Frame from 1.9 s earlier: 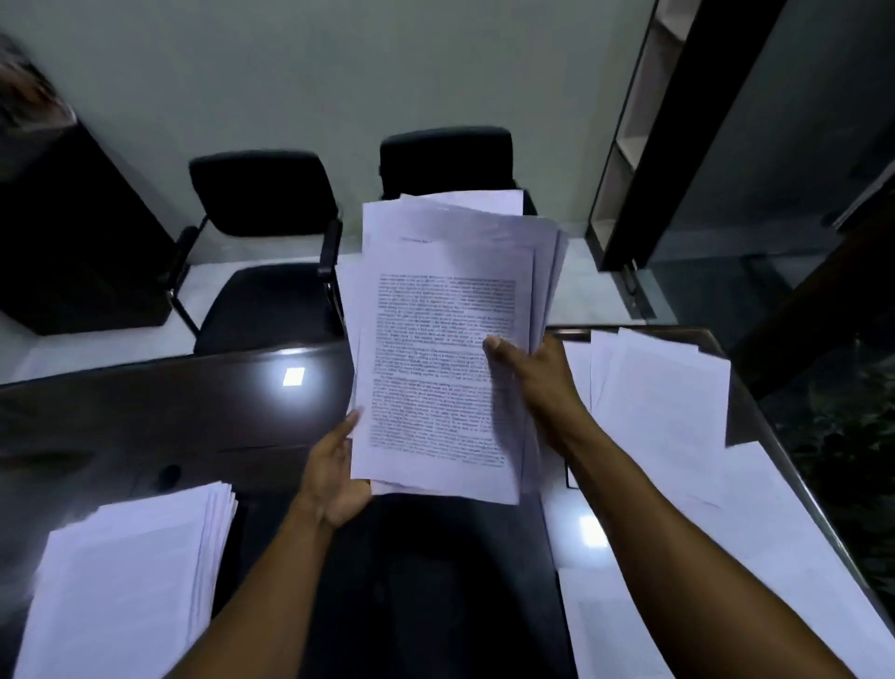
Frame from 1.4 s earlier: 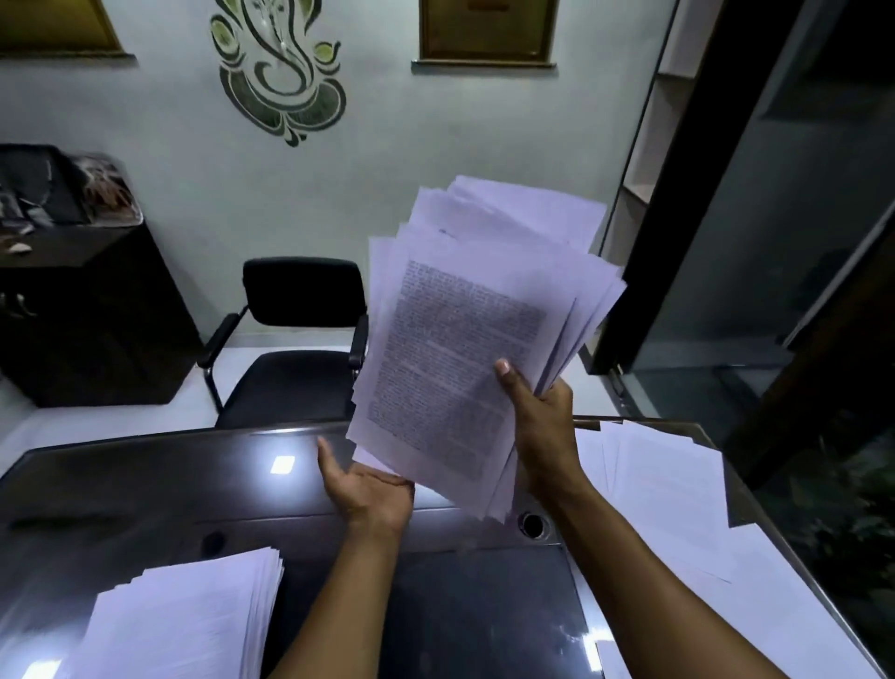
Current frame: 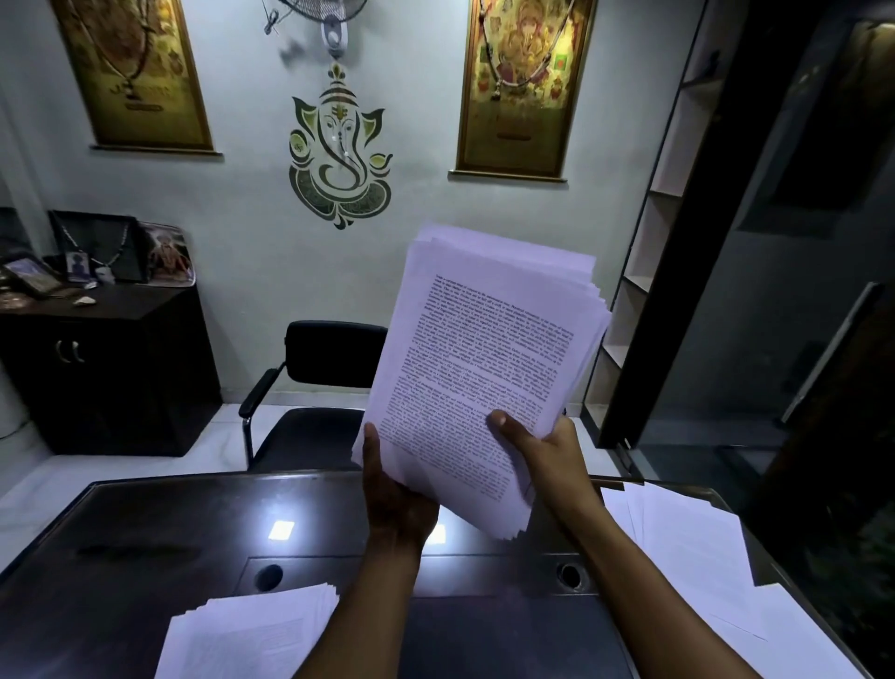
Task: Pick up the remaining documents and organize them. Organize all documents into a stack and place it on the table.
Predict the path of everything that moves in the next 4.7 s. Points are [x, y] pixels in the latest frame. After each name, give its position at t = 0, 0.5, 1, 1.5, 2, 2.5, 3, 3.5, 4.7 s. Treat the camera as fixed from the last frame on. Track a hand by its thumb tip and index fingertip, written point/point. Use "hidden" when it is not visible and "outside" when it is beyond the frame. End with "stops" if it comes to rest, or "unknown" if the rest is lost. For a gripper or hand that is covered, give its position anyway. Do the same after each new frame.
sheaf of printed papers: [482, 378] [483, 447] [407, 602] outside outside hidden hidden hidden hidden
left hand: [381, 423]/[418, 413] [399, 447]/[424, 455] [355, 613]/[362, 604] outside outside [404, 665]/[373, 643] outside outside outside
right hand: [497, 415]/[499, 400] [514, 457]/[512, 442] [446, 607]/[442, 597] outside outside [497, 677]/[506, 659] outside outside outside

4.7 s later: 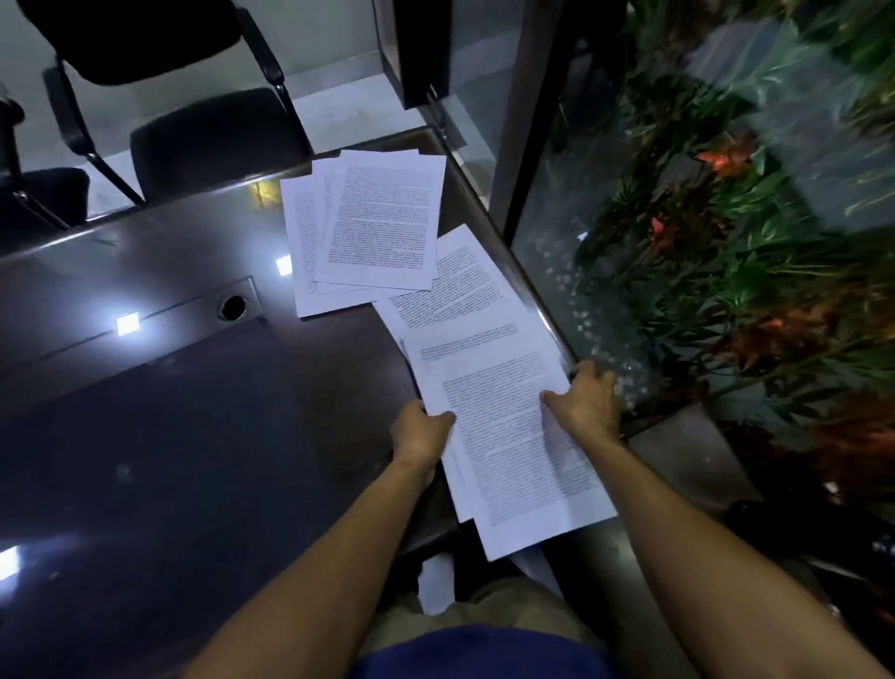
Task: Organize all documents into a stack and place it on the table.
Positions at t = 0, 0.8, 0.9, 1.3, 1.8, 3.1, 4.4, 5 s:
printed sheets: [517, 441] [488, 340] [478, 337] [472, 348] [508, 387] outside [385, 231] [370, 255]
left hand: [448, 417]/[445, 413] [416, 349]/[422, 365] [417, 342]/[417, 355] [424, 339]/[409, 344] [454, 370]/[453, 367] [194, 99]/[239, 71] [316, 223]/[310, 244] [325, 247]/[334, 231]
right hand: [545, 395]/[580, 378] [512, 288]/[520, 289] [499, 295]/[516, 287] [500, 322]/[509, 315] [531, 354]/[527, 351] [333, 37]/[329, 24] [414, 209]/[440, 198] [403, 232]/[397, 225]

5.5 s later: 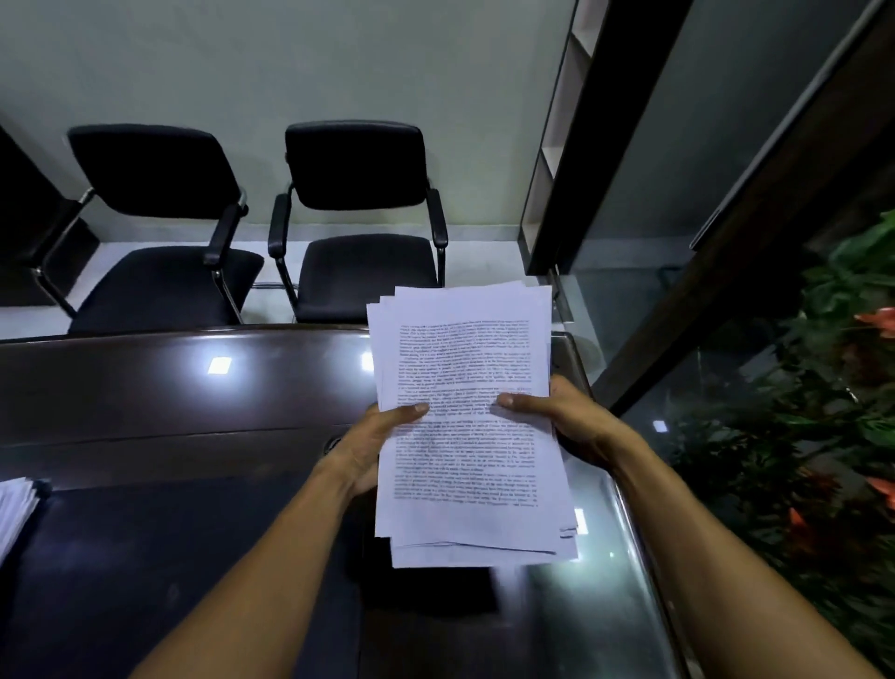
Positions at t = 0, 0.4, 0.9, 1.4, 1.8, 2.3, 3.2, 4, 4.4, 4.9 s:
thick stack of printed papers: [14, 511] [14, 511] [14, 511] [14, 511] [14, 511] [14, 511] [136, 577] [156, 606] [137, 604] [129, 576]
printed sheets: [468, 423] [477, 447] [448, 369] [153, 422] outside outside hidden hidden hidden hidden
left hand: [431, 416]/[436, 404] [420, 440]/[435, 428] [233, 467]/[314, 400] outside/[34, 487] outside outside outside outside outside outside
right hand: [504, 404]/[492, 385] [522, 425]/[509, 408] [527, 425]/[520, 365] [226, 457]/[201, 411] outside outside outside/[22, 545] outside/[9, 526] outside outside

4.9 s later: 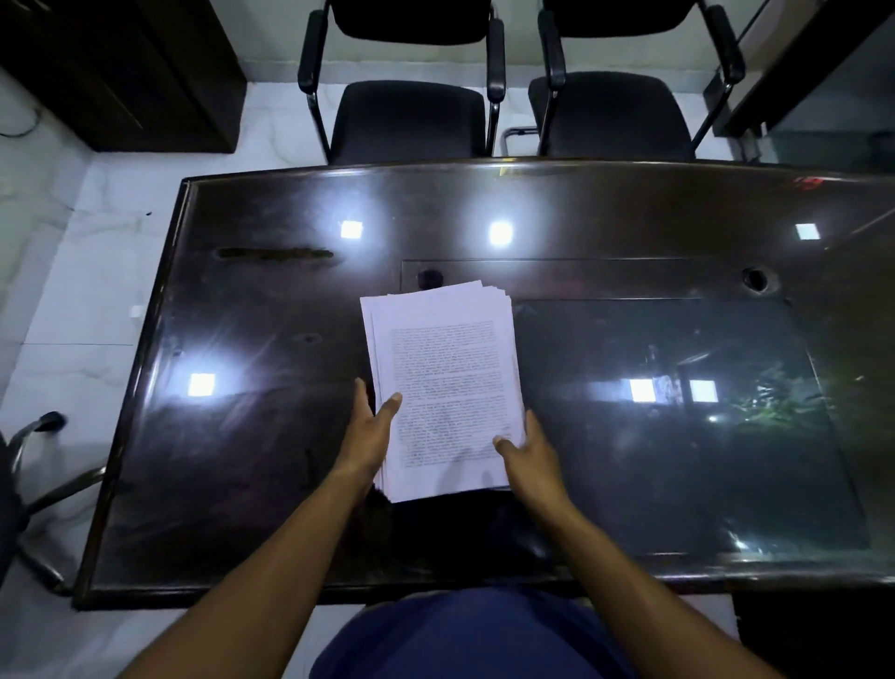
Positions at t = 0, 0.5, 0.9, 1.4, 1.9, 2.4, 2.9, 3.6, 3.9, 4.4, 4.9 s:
thick stack of printed papers: [445, 392] [444, 391] [446, 398] [449, 412] [453, 423] [455, 423] [450, 419] [451, 415] [447, 400] [441, 391] [436, 395]
left hand: [400, 393]/[362, 377] [395, 368]/[358, 355] [413, 325]/[374, 320] [388, 325]/[377, 302] [403, 313]/[389, 294] [396, 313]/[388, 292] [410, 304]/[386, 282] [392, 336]/[352, 314] [357, 401]/[314, 394] [383, 452]/[398, 454] [362, 439]/[382, 450]
right hand: [499, 439]/[509, 414] [507, 399]/[539, 373] [487, 347]/[502, 327] [478, 275]/[476, 278] [474, 284]/[474, 291] [490, 288]/[490, 296] [488, 300]/[502, 285] [446, 306]/[454, 277] [443, 310]/[452, 288] [448, 313]/[458, 304] [458, 312]/[463, 286]

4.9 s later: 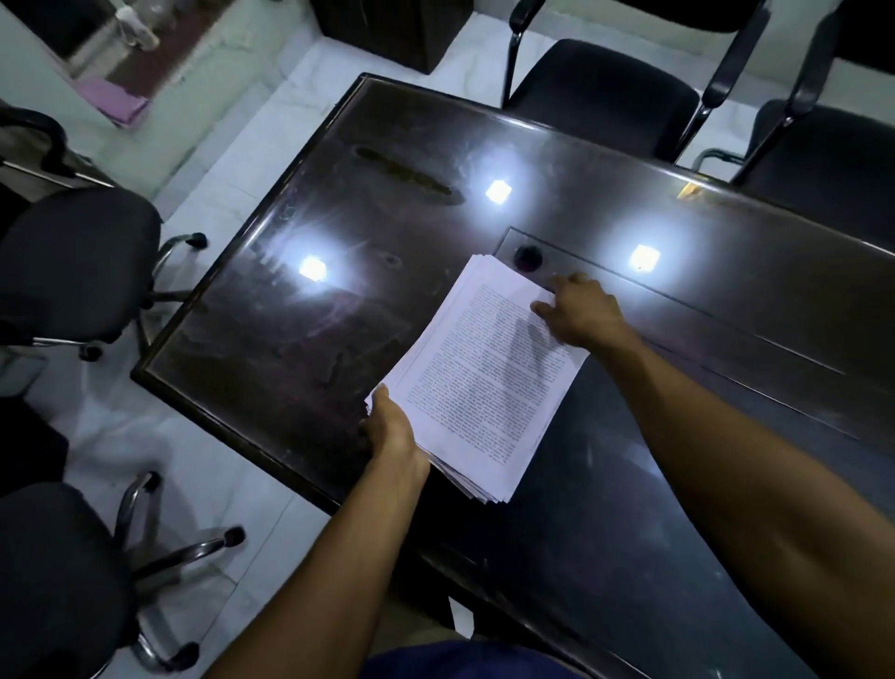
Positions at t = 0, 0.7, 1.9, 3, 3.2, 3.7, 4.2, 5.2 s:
thick stack of printed papers: [482, 375] [487, 375] [516, 322] hidden hidden hidden outside outside
left hand: [383, 370]/[400, 391] [466, 335]/[446, 311] [485, 304]/[488, 293] outside outside outside outside outside
right hand: [535, 303]/[556, 280] [523, 385]/[574, 388] [545, 344]/[551, 336] unknown

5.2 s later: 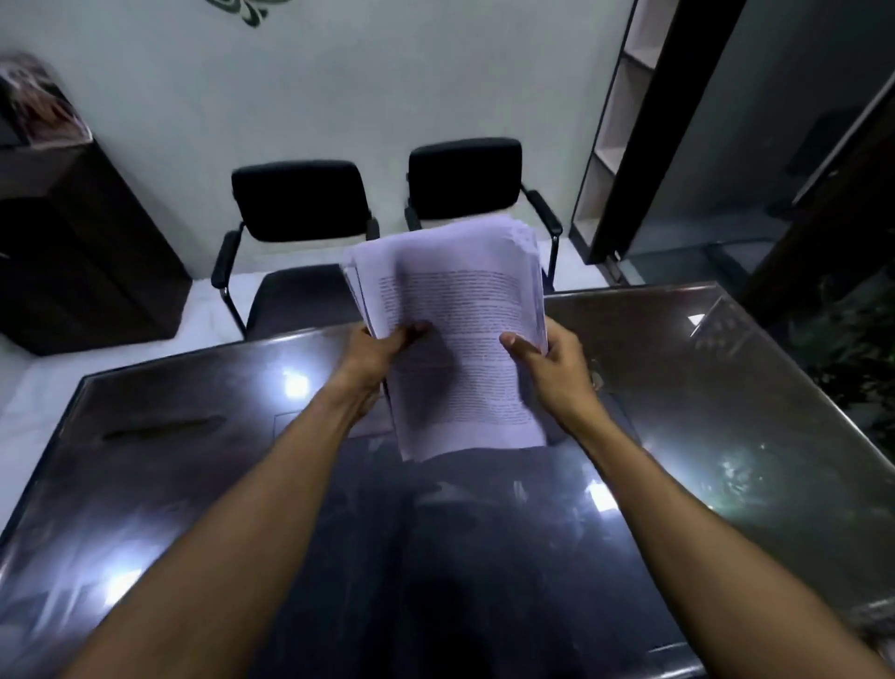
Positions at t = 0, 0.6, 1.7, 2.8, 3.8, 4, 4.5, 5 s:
thick stack of printed papers: [454, 339] [466, 415] [479, 432] [481, 449] [472, 431] [480, 427] [478, 418] [483, 433]
left hand: [426, 328]/[417, 317] [438, 424]/[434, 407] [418, 443]/[420, 396] [455, 433]/[434, 393] [425, 459]/[423, 435] [425, 460]/[431, 440] [439, 457]/[444, 451] [438, 467]/[449, 457]
right hand: [507, 335]/[504, 323] [493, 426]/[498, 418] [516, 448]/[522, 438] [502, 447]/[500, 432] [493, 439]/[501, 427] [496, 442]/[502, 434] [494, 438]/[502, 427] [499, 451]/[503, 447]

